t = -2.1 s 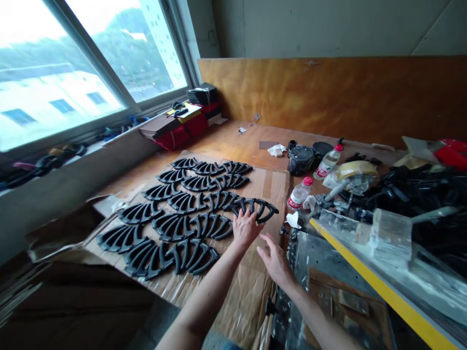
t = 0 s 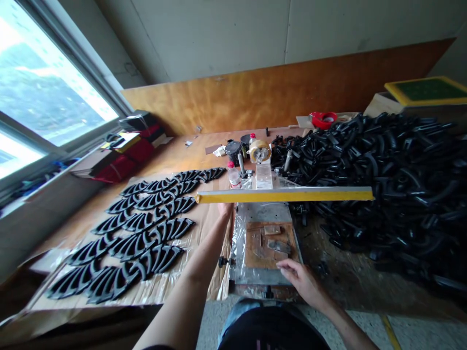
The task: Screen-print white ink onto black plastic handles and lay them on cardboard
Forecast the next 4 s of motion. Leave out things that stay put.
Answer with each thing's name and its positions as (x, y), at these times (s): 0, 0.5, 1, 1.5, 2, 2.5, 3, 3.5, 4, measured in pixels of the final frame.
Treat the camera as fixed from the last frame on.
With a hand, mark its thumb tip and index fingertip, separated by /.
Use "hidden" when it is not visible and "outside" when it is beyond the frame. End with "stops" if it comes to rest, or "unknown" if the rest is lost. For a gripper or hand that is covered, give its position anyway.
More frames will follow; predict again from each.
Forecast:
yellow-edged screen printing frame: (285, 194) (285, 194) (285, 194) (285, 194) (285, 194) (281, 228) (281, 242) (279, 244) (280, 239)
white wiping cloth: hidden (250, 225) (256, 232) (258, 231) (268, 234) hidden hidden hidden hidden
small ink-stained squeegee: (263, 176) (263, 176) (263, 176) (263, 176) (263, 176) (263, 176) (263, 201) (274, 228) (272, 190)
left hand: (236, 194)/(234, 193) (245, 232)/(243, 222) (254, 236)/(254, 233) (253, 230)/(251, 218) (214, 208)/(218, 198) (223, 249)/(231, 252) (231, 276)/(238, 278) (230, 273)/(236, 280) (227, 266)/(235, 271)
right hand: (282, 270)/(277, 268) (258, 228)/(260, 221) (262, 234)/(262, 232) (260, 240)/(263, 223) (271, 231)/(274, 229) unknown

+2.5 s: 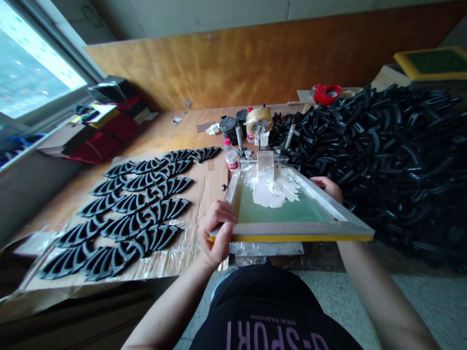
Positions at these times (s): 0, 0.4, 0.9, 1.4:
yellow-edged screen printing frame: (281, 204) (276, 216) (274, 216) (275, 211)
small ink-stained squeegee: (266, 165) (259, 177) (270, 198) (268, 164)
left hand: (227, 222)/(236, 225) (235, 248)/(241, 250) (233, 246)/(240, 252) (231, 239)/(239, 243)

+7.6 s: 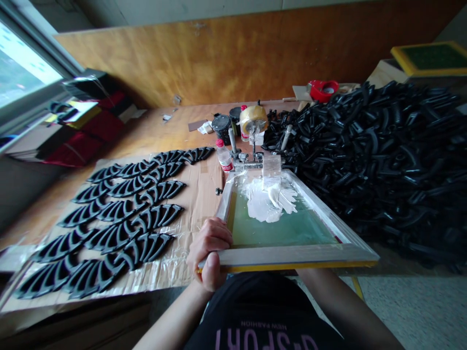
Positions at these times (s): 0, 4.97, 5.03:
yellow-edged screen printing frame: (281, 219) (283, 179) (282, 178)
left hand: (217, 255)/(231, 254) (190, 163)/(210, 179) (187, 167)/(209, 182)

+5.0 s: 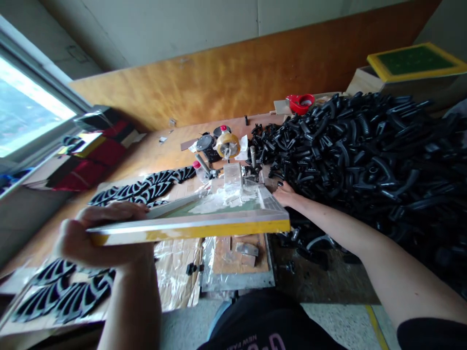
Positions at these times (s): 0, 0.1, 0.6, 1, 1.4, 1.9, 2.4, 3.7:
yellow-edged screen printing frame: (215, 209) (212, 210) (205, 214) (196, 220) (160, 233) (154, 234) (154, 235) (158, 233)
black plastic handle: hidden hidden (296, 192) (297, 216) (268, 252) (245, 252) (232, 243) (209, 260)

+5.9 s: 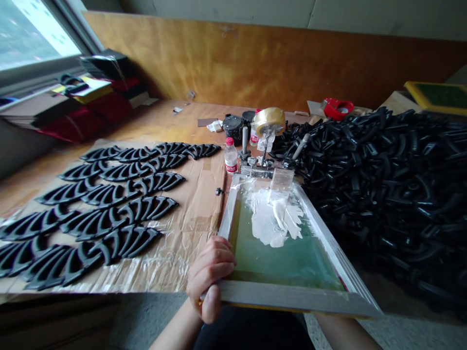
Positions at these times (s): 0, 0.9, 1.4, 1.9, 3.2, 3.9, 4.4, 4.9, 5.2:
yellow-edged screen printing frame: (281, 243) (292, 256) (285, 256) (284, 254) (268, 237) (266, 234) (271, 240) (328, 174) (311, 171)
small ink-stained squeegee: (282, 183) (290, 194) (294, 194) (275, 193) (277, 205) (278, 247) (270, 209) hidden hidden
left hand: (219, 288)/(239, 274) (218, 293)/(238, 282) (217, 293)/(236, 283) (217, 293)/(237, 283) (230, 255)/(227, 243) (230, 253)/(228, 242) (228, 255)/(223, 236) (206, 179)/(229, 180) (252, 232)/(256, 233)
right hand: (293, 236)/(292, 231) (283, 196)/(285, 187) (289, 199)/(292, 193) (274, 197)/(277, 191) (276, 210)/(275, 206) (279, 248)/(273, 250) (270, 221)/(264, 208) (294, 212)/(295, 213) (271, 234)/(275, 236)

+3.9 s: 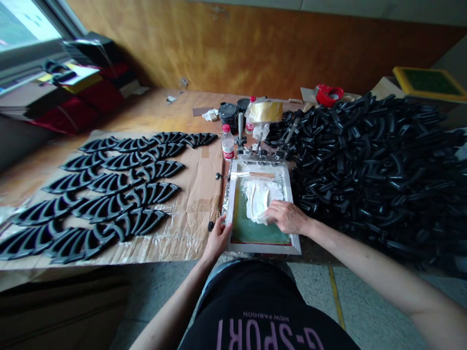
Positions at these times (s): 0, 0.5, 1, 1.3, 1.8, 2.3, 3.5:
yellow-edged screen printing frame: (261, 207) (265, 208) (306, 145) (295, 146) (295, 146) (295, 146) hidden
small ink-stained squeegee: (271, 216) (264, 186) hidden hidden hidden hidden (268, 161)
black plastic handle: hidden hidden (265, 207) (263, 204) (206, 195) (204, 205) (204, 205)
left hand: (231, 223)/(229, 217) (230, 221)/(224, 210) (212, 149)/(229, 153) (249, 198)/(252, 202) (211, 202)/(206, 208) (201, 217)/(195, 221) unknown
right hand: (273, 216)/(267, 218) (264, 194)/(259, 183) (285, 189)/(286, 190) (266, 208)/(269, 209) (317, 193)/(311, 190) (315, 196)/(318, 196) unknown

